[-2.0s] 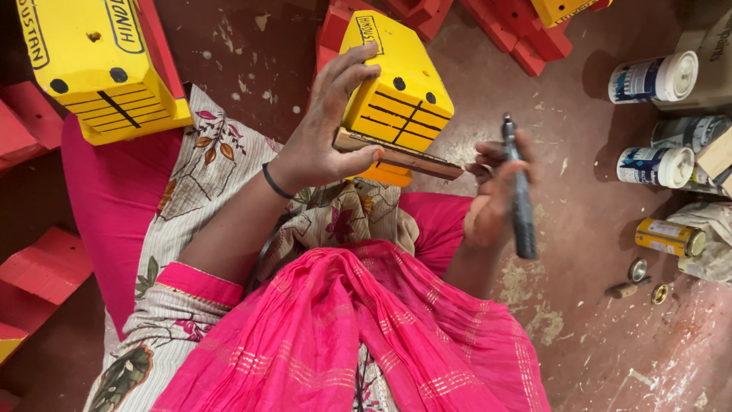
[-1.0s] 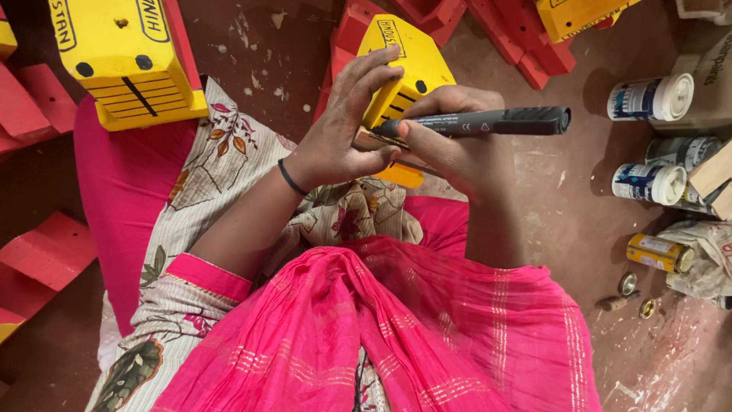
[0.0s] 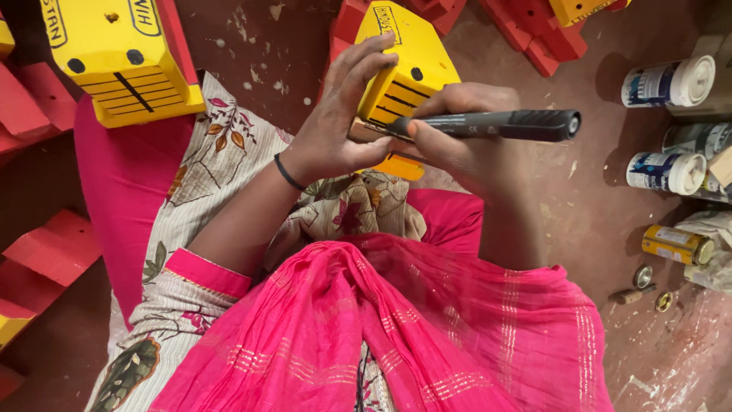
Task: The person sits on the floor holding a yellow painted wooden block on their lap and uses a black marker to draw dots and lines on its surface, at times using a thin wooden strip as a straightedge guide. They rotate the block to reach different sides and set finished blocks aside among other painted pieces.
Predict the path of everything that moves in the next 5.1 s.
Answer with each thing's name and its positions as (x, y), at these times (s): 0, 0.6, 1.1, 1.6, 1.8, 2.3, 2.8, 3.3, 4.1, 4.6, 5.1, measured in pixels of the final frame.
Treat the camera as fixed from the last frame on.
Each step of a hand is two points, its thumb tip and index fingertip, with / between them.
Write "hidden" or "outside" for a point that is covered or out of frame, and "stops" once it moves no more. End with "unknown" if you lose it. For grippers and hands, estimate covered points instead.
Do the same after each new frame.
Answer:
yellow wooden toy truck block: (407, 71) (410, 74) (412, 81) (412, 83) stops
black marker: (483, 125) (494, 128) (519, 143) (526, 144) (574, 171) (491, 188) (474, 198) (478, 196) (474, 196) stops
left hand: (389, 145)/(392, 61) (386, 143)/(387, 60) (383, 143)/(381, 63) (384, 142)/(381, 63) (384, 140)/(380, 61) (375, 134)/(347, 99) (367, 147)/(339, 115) (366, 150)/(339, 119) (364, 149)/(363, 63) (372, 148)/(362, 59) (378, 148)/(362, 61)
right hand: (415, 127)/(423, 118) (423, 128)/(429, 118) (446, 141)/(455, 133) (476, 144)/(482, 136) (538, 140)/(543, 122) (461, 168)/(480, 148) (447, 177)/(465, 161) stops

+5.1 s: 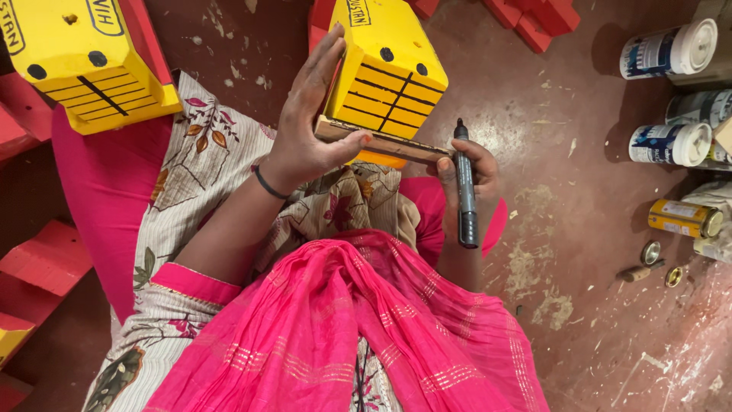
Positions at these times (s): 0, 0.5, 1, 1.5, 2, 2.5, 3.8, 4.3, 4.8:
black marker: (464, 183) (463, 183) (462, 184) (476, 173) (476, 171) (505, 169) (443, 116) (441, 105) (473, 113)
left hand: (364, 136)/(338, 45) (365, 134)/(341, 40) (372, 140)/(337, 37) stops
right hand: (442, 161)/(458, 144) (441, 160)/(453, 145) (439, 162)/(452, 148) (452, 152)/(465, 132) (452, 150)/(472, 132) (500, 147)/(504, 124) (376, 119)/(382, 107) (369, 112)/(376, 102) (403, 123)/(407, 113)

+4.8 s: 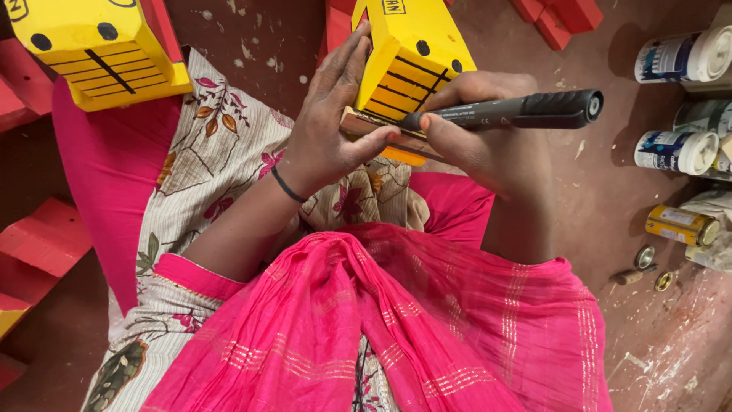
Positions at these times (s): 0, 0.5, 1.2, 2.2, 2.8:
black marker: (501, 114) (483, 114) (506, 120) (510, 134) (508, 178)
left hand: (394, 133)/(363, 39) (385, 132)/(362, 39) (391, 134)/(357, 46) (387, 133)/(352, 50) (384, 128)/(347, 41)
right hand: (427, 119)/(431, 110) (410, 117)/(417, 110) (427, 124)/(435, 113) (436, 133)/(444, 122) (494, 164)/(499, 138)

